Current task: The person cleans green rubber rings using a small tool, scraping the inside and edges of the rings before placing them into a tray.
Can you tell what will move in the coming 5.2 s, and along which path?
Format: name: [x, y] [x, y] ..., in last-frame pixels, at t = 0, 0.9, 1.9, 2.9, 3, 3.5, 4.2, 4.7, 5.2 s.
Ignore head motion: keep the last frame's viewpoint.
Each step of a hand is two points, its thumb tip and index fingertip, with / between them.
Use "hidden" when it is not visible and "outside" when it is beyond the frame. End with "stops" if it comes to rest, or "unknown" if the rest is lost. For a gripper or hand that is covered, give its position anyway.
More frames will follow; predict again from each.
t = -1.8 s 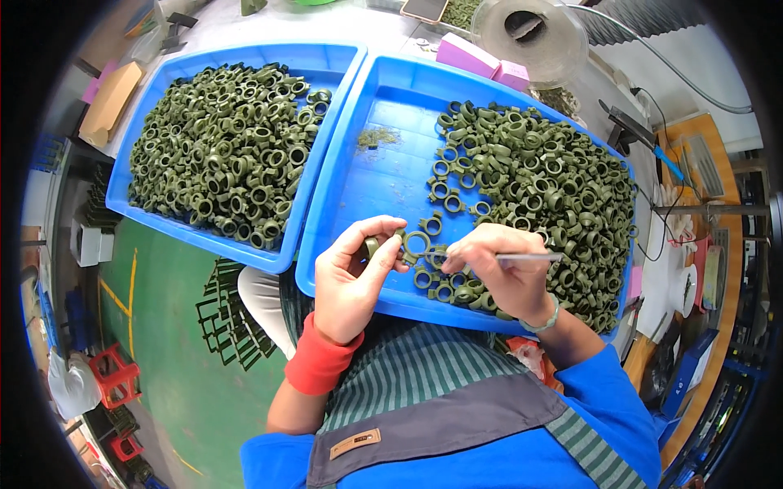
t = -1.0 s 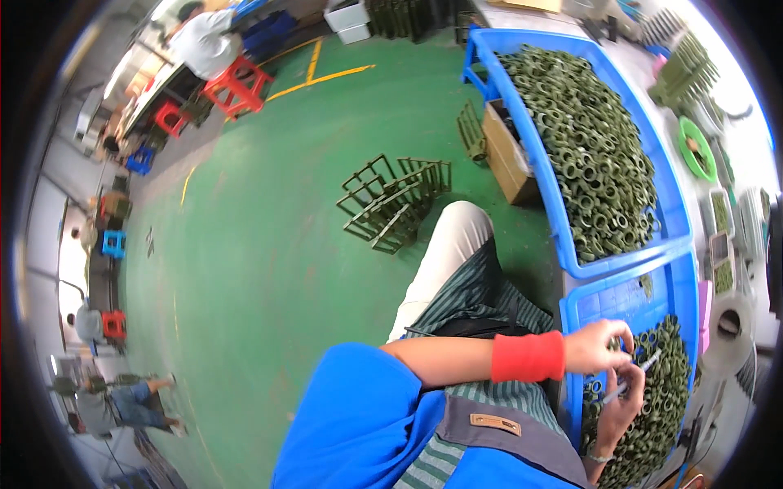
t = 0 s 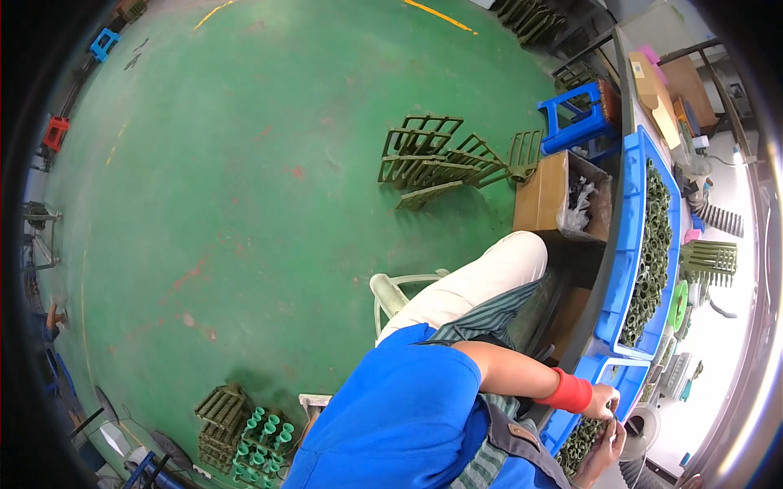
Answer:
metal scalpel: hidden hidden [598, 461] [603, 450] [599, 444] [600, 440] [600, 433] [602, 435] [566, 414]
handful of green rubber rings: hidden hidden [603, 395] [603, 407] [601, 411] [609, 390] [600, 394] [598, 400] [606, 391]
green rubber ring: hidden hidden [598, 415] [600, 424] [600, 425] [616, 388] hidden hidden hidden
green rubber ring: hidden hidden hidden hidden hidden [575, 410] [599, 412] [600, 415] [605, 400]
green rubber ring: hidden hidden hidden hidden hidden hidden [593, 423] [593, 423] [556, 411]
left hand: [606, 420]/[611, 412] [610, 416]/[612, 409] [599, 409]/[600, 406] [596, 417]/[607, 417] [596, 417]/[605, 419] [616, 392]/[616, 387] [600, 404]/[596, 403] [602, 406]/[597, 405] [613, 394]/[609, 393]
right hand: [613, 424]/[613, 422] [621, 417]/[621, 412] [605, 450]/[604, 437] [603, 446]/[607, 436] [599, 437]/[604, 430] [564, 414]/[577, 414] [596, 424]/[600, 421] [594, 426]/[604, 430] [550, 419]/[564, 416]

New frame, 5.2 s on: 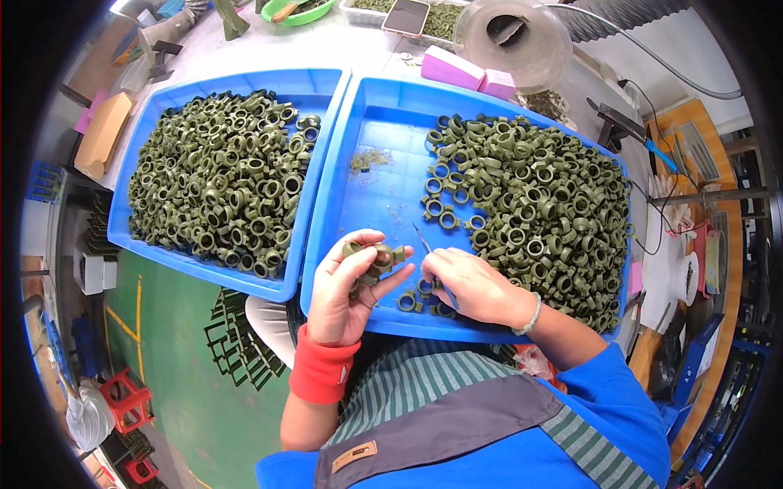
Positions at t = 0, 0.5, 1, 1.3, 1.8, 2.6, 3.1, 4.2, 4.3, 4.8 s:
metal scalpel: [434, 264] [450, 242] [462, 238] [457, 237] [449, 260] [458, 245] [457, 239] [456, 249] stops
green rubber ring: [426, 287] [412, 262] [412, 255] [405, 255] [378, 260] [387, 267] [383, 272] [399, 278] [395, 277] [391, 278]
left hand: [368, 249]/[378, 233] [257, 208]/[233, 179] [392, 258]/[404, 246] [399, 269]/[390, 238] [369, 256]/[382, 236] [398, 262]/[405, 253] [400, 276]/[397, 247] [418, 276]/[423, 252] [416, 274]/[422, 253] [389, 257]/[394, 247]
right hand: [438, 294]/[434, 277] [430, 272]/[434, 255] [435, 269]/[444, 256] [441, 263]/[446, 248] [446, 284]/[448, 269] [432, 272]/[439, 256] [447, 261]/[447, 249] [432, 262]/[435, 255] [441, 255]/[433, 253] [450, 265]/[451, 255]

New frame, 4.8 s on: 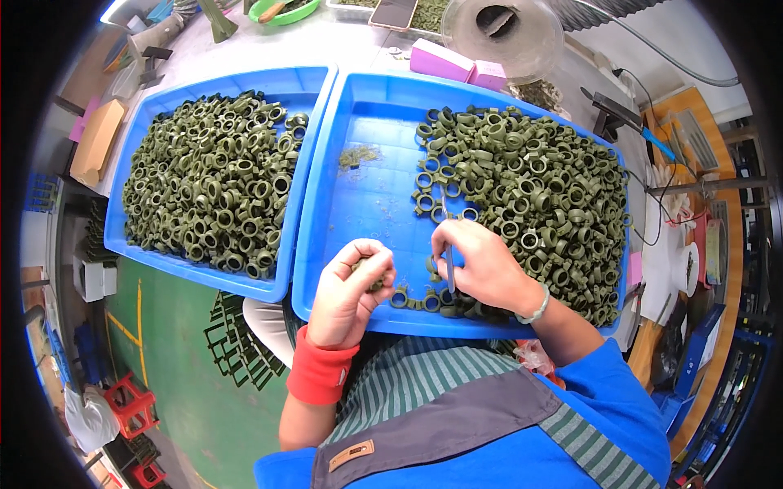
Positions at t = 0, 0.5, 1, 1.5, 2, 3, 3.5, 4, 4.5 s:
metal scalpel: [448, 242] [465, 228] [458, 230] [452, 247] [467, 221] [419, 289] [449, 230] stops
green rubber ring: [383, 274] [380, 276] [374, 275] [359, 276] [384, 279] hidden hidden hidden hidden
green rubber ring: [434, 264] [428, 254] [415, 252] [378, 252] hidden hidden hidden hidden hidden
green rubber ring: [399, 298] [399, 298] [399, 298] [399, 298] [401, 298] [405, 297] [410, 258] stops
left hand: [380, 253]/[386, 243] [421, 271]/[416, 253] [406, 265]/[403, 251] [366, 247]/[377, 232] [423, 267]/[426, 255] [328, 242]/[326, 217] [409, 277]/[407, 250] [402, 276]/[407, 258] [404, 277]/[391, 246]
right hand: [444, 261]/[445, 250] [439, 251]/[447, 241] [432, 257]/[443, 246] [457, 255]/[453, 250] [439, 245]/[457, 234] [419, 295]/[413, 293] [420, 256]/[426, 239] [429, 253]/[425, 236] [424, 249]/[422, 237]

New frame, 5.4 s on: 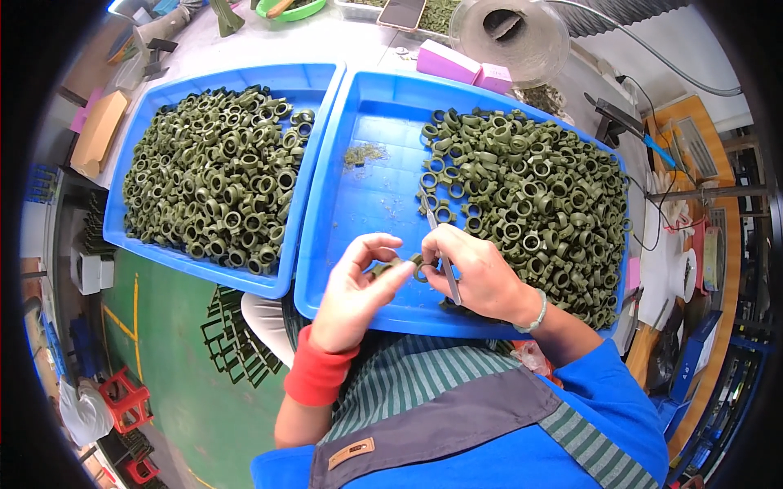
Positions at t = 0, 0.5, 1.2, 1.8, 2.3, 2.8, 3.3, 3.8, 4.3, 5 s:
metal scalpel: [440, 248] [459, 242] [448, 257] [479, 244] [479, 288] [420, 250] [454, 244] [453, 236] [459, 239] [460, 232]
green rubber ring: [380, 270] [376, 271] [367, 273] [359, 273] [363, 276] [333, 288] [340, 294] [346, 300] hidden hidden
green rubber ring: [422, 268] [417, 258] [408, 248] [395, 236] [391, 238] [335, 253] hidden hidden hidden hidden
green rubber ring: hidden hidden hidden hidden hidden hidden [396, 248] [363, 256] [374, 265] [364, 261]
green rubber ring: hidden hidden hidden hidden hidden hidden hidden [439, 244] [416, 248] [390, 242]
left hand: [399, 266]/[399, 248] [401, 258]/[401, 246] [396, 265]/[391, 247] [384, 258]/[383, 252] [385, 261]/[385, 252] [310, 242]/[331, 240] [385, 249]/[397, 244] [355, 241]/[367, 229] [401, 260]/[403, 241] [391, 250]/[392, 237]
right hand: [430, 274]/[431, 257] [430, 270]/[445, 253] [440, 272]/[442, 261] [453, 246]/[445, 238] [425, 278]/[422, 251] [412, 260]/[413, 248] [430, 239]/[420, 242] [441, 253]/[444, 230] [426, 241]/[424, 239] [438, 237]/[423, 225]

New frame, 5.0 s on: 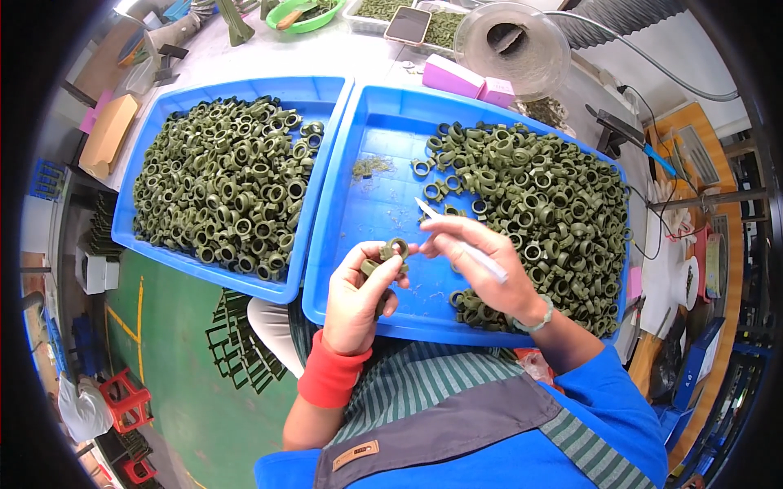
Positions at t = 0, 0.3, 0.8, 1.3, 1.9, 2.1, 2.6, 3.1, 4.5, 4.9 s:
metal scalpel: [462, 242] [500, 219] [479, 249] [483, 236] [456, 247] [478, 227] [452, 236] [460, 218] [480, 223] [477, 236]
green rubber ring: [395, 251] [404, 265] [409, 275] [404, 254] [416, 256] [312, 213] hidden hidden hidden hidden
green rubber ring: hidden hidden hidden hidden hidden hidden [432, 260] [394, 252] [374, 271] [372, 278]
left hand: [396, 259]/[397, 246] [392, 266]/[395, 250] [400, 274]/[407, 257] [396, 266]/[394, 243] [402, 273]/[399, 252] [307, 233]/[298, 212] [399, 268]/[401, 249] [378, 252]/[387, 235] [400, 264]/[403, 243] [400, 271]/[410, 251]
right hand: [441, 247]/[427, 235] [475, 229]/[452, 226] [458, 255]/[450, 255] [451, 245]/[441, 227] [439, 244]/[434, 229] [464, 232]/[463, 224] [436, 259]/[434, 246] [452, 233]/[450, 220] [476, 218]/[452, 217] [463, 237]/[449, 243]

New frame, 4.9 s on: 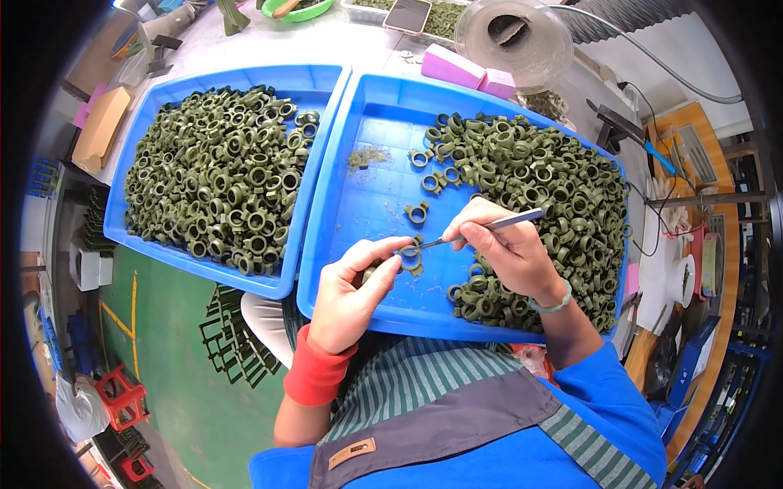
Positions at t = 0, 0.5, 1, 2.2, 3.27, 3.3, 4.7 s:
metal scalpel: [477, 230] [460, 283] [446, 244] [443, 225] [449, 215] [449, 214] [380, 236]
green rubber ring: [368, 273] [362, 270] [372, 278] [350, 272] [352, 270] [352, 270] [324, 291]
green rubber ring: [410, 254] [401, 243] [417, 245] [365, 262] hidden hidden hidden
green rubber ring: hidden hidden hidden [405, 245] [396, 253] [396, 253] [337, 272]
green rubber ring: [431, 183] [431, 183] [431, 183] [431, 183] [431, 183] [427, 186] [383, 278]
left hand: [397, 265]/[407, 244] [389, 251]/[392, 227] [405, 259]/[402, 234] [356, 248]/[361, 226] [380, 253]/[384, 236] [378, 253]/[383, 234] [320, 235]/[329, 251]
right hand: [463, 231]/[448, 237] [429, 284]/[430, 264] [431, 250]/[427, 230] [421, 258]/[423, 243] [442, 227]/[441, 219] [441, 229]/[441, 221] [386, 265]/[376, 251]

